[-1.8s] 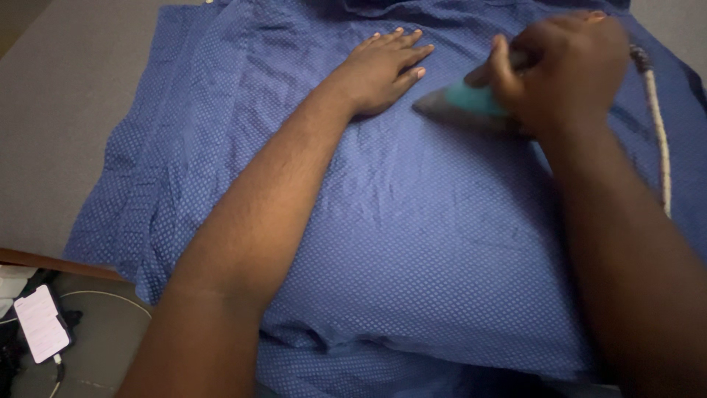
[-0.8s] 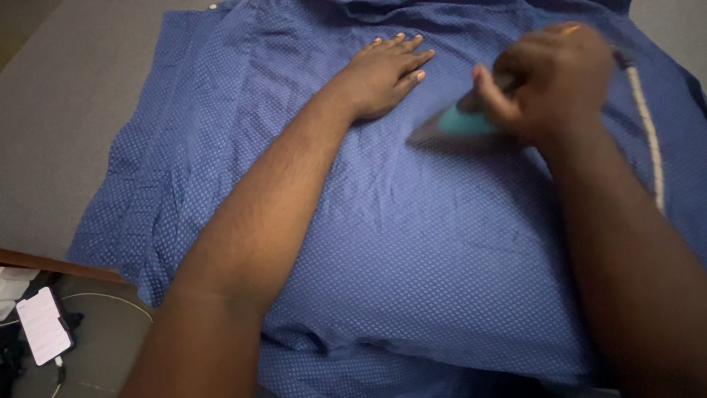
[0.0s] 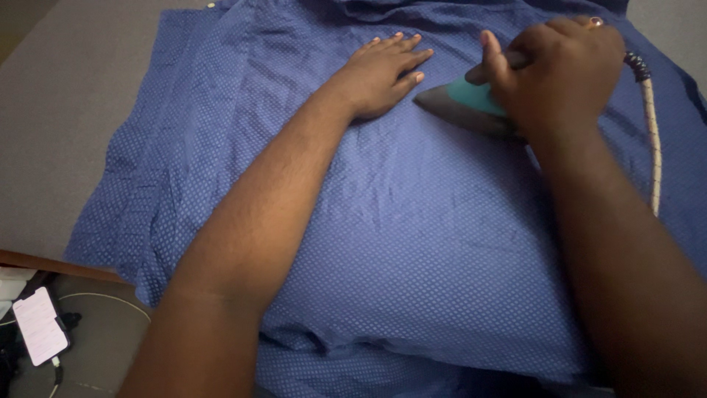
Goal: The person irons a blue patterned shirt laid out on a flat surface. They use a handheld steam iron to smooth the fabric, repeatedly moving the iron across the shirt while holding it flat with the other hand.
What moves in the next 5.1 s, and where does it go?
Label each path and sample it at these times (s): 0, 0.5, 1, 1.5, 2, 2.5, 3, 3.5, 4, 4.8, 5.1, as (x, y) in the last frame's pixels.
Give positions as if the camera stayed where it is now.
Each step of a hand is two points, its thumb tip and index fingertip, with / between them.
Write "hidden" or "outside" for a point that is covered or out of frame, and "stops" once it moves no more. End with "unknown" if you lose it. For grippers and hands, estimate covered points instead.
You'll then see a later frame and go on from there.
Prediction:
teal and gray steam iron: (508, 102) (460, 150) (507, 104) (453, 147) (506, 106) (462, 135) (500, 110) (439, 152) (501, 101) (456, 130) (515, 94)
right hand: (497, 53)/(519, 62) (429, 135)/(462, 123) (496, 64)/(521, 65) (416, 118)/(455, 114) (490, 54)/(519, 67) (451, 60)/(466, 84) (501, 38)/(523, 59) (402, 157)/(432, 121) (480, 78)/(513, 55) (415, 129)/(452, 96) (492, 79)/(523, 61)

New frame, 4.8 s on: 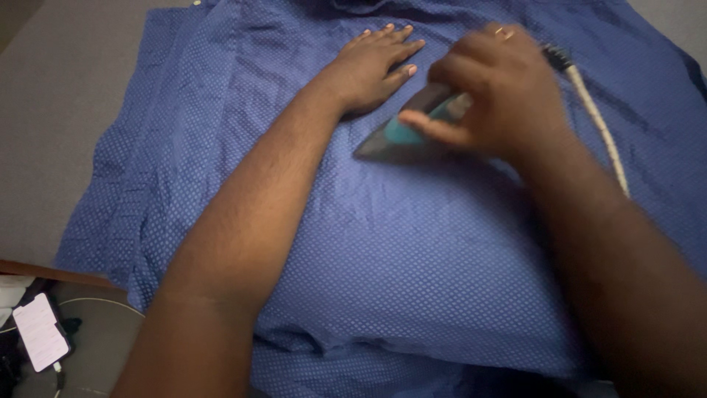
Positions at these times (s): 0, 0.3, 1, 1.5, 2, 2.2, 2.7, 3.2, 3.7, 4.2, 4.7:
teal and gray steam iron: (447, 119) (507, 80) (431, 141) (489, 88) (423, 151) (445, 124) (488, 92) (425, 151) (500, 83) (430, 153) (489, 92)
right hand: (405, 121)/(442, 85) (483, 65)/(514, 44) (391, 144)/(426, 112) (456, 73)/(495, 58) (390, 159)/(422, 125) (402, 122)/(439, 93) (454, 75)/(492, 60) (388, 155)/(422, 122) (472, 61)/(505, 45) (393, 161)/(427, 127) (455, 76)/(495, 60)

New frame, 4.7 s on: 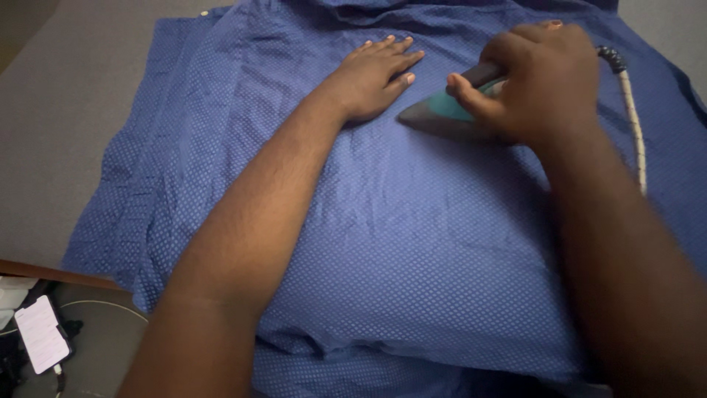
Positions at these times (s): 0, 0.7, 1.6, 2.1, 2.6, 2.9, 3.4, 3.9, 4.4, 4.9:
teal and gray steam iron: (488, 104) (428, 161) (428, 164) (485, 101) (474, 160) (459, 148) (475, 179) (464, 163) (469, 151) (475, 137)
right hand: (456, 89)/(495, 74) (389, 173)/(426, 136) (395, 173)/(427, 140) (452, 82)/(490, 70) (430, 141)/(485, 143) (412, 106)/(464, 118) (437, 164)/(475, 159) (433, 147)/(461, 140) (430, 122)/(463, 117) (442, 94)/(483, 103)

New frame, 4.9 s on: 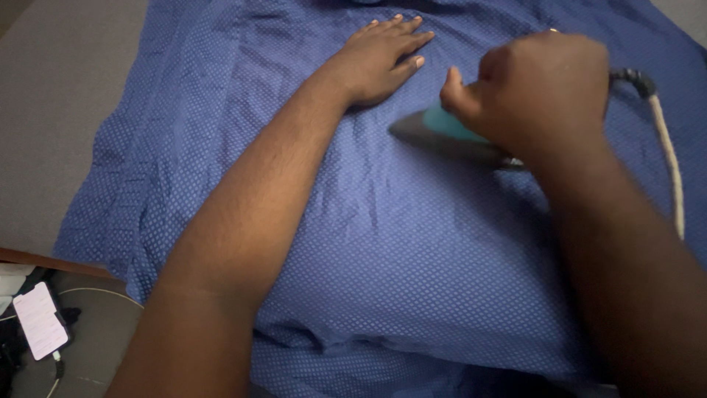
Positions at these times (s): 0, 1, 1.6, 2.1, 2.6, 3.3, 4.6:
teal and gray steam iron: (488, 126) (506, 109) (465, 143) (505, 102) (455, 154) (505, 103) (442, 172)
right hand: (455, 79)/(497, 89) (478, 57)/(517, 61) (427, 118)/(464, 107) (479, 57)/(517, 52) (419, 141)/(456, 126) (481, 69)/(519, 63) (404, 164)/(439, 142)

